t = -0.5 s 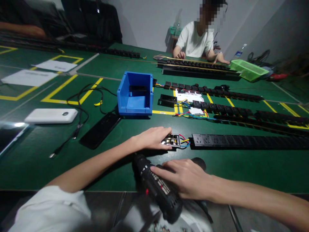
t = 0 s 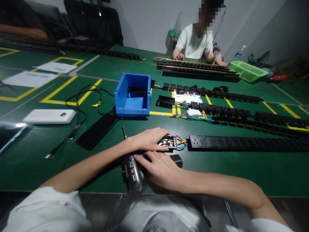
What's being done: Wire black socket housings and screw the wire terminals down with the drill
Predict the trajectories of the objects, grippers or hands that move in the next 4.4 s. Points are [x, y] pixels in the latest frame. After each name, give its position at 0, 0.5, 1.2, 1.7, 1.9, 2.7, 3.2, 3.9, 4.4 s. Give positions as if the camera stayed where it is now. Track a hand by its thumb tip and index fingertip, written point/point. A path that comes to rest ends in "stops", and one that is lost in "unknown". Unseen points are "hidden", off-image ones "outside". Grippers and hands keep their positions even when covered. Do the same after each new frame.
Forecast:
left hand: [168, 150]/[170, 136] [175, 149]/[172, 140] [182, 150]/[174, 139] [181, 151]/[176, 139] [179, 150]/[175, 140] [179, 151]/[176, 138] [179, 151]/[176, 138] [180, 151]/[173, 140] [180, 151]/[173, 141]
right hand: [148, 171]/[135, 157] [174, 148]/[171, 144] [183, 139]/[183, 137] [182, 137]/[178, 135] [182, 136]/[180, 137] [181, 139]/[182, 140] [180, 139]/[182, 142] stops

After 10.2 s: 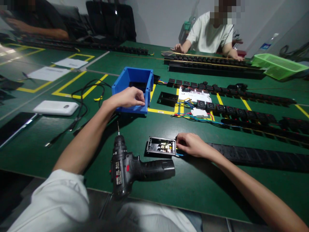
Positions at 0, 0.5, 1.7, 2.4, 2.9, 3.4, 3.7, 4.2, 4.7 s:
left hand: [145, 105]/[143, 104] [167, 135]/[170, 135] [169, 145]/[171, 147] [170, 145]/[171, 144] [174, 143]/[172, 144] [177, 144]/[180, 144] [175, 145]/[174, 144] [168, 157]/[173, 146] [168, 157]/[169, 147]

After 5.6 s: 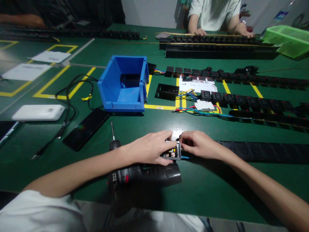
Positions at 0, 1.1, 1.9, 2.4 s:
right hand: [183, 147]/[182, 147] [183, 146]/[183, 147] [182, 141]/[180, 140] [161, 176]/[157, 170]

